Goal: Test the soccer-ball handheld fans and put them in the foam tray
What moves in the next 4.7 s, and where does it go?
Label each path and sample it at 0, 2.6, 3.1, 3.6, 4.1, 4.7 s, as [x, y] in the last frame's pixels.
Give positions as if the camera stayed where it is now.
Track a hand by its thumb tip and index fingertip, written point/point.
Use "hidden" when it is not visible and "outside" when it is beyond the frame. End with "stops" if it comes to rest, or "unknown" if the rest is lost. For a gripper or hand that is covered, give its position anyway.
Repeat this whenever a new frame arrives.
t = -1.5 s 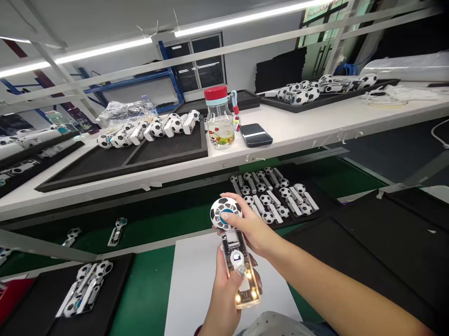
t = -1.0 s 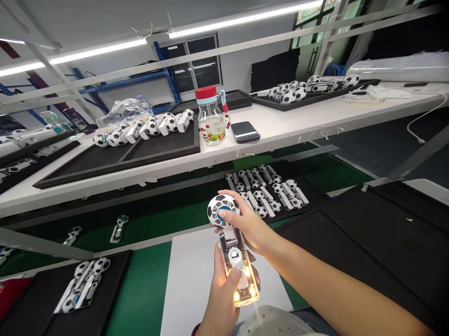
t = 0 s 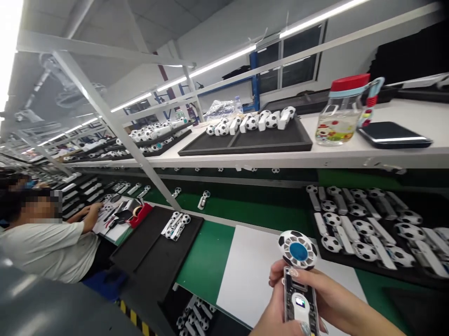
soccer-ball handheld fan: [300, 287] [182, 232] stops
soccer-ball handheld fan: [203, 200] [203, 200] [213, 192] [183, 190] [184, 189] [200, 196]
left hand: [311, 325]/[305, 285] [190, 218]/[190, 215] [191, 221]/[194, 222] [190, 195]/[198, 198] [201, 195]/[211, 200] [217, 197]/[228, 207]
right hand: [290, 268]/[276, 272] [227, 227]/[232, 230] [217, 207]/[220, 207] [196, 230]/[198, 213] [200, 216]/[213, 206] [216, 226]/[227, 209]

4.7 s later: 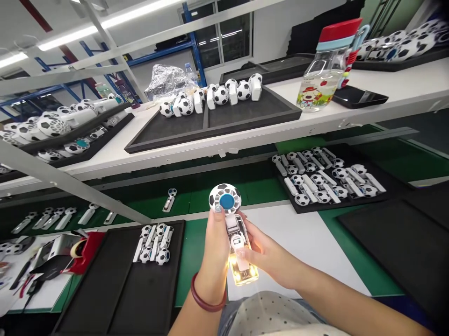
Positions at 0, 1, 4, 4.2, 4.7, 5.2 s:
soccer-ball handheld fan: [234, 233] [241, 232] [265, 242] [269, 246] [268, 244] hidden
soccer-ball handheld fan: [170, 200] [170, 200] [219, 214] [222, 219] [239, 236] [239, 239]
left hand: [220, 203]/[233, 209] [217, 217]/[226, 210] [217, 201]/[212, 198] [220, 209]/[215, 203] [243, 229]/[235, 220] [247, 234]/[239, 222]
right hand: [237, 248]/[231, 213] [244, 253]/[234, 218] [263, 238]/[263, 238] [259, 230]/[262, 222] [238, 208]/[224, 202] [244, 214]/[226, 206]

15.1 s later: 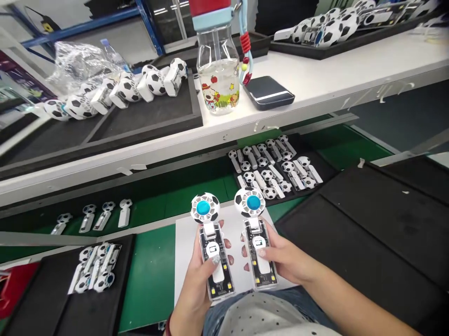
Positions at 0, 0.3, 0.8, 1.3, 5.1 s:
soccer-ball handheld fan: [257, 237] [255, 249] [250, 246] [249, 244] hidden
soccer-ball handheld fan: [212, 246] [214, 254] [208, 255] [209, 251] hidden
left hand: [218, 253]/[209, 223] [226, 265]/[212, 224] [218, 262]/[204, 224] [215, 258]/[205, 224] unknown
right hand: [258, 251]/[247, 216] [258, 265]/[241, 222] [251, 260]/[239, 218] [249, 257]/[239, 217] unknown

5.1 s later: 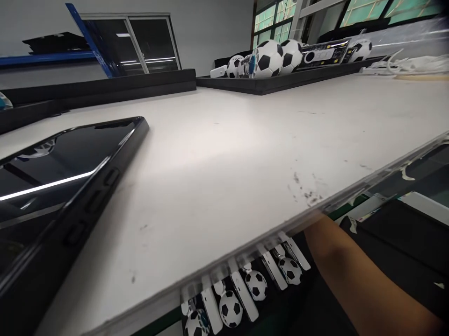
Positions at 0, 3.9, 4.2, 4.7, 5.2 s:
empty black foam tray: [400, 247] hidden [283, 318] [236, 262] outside

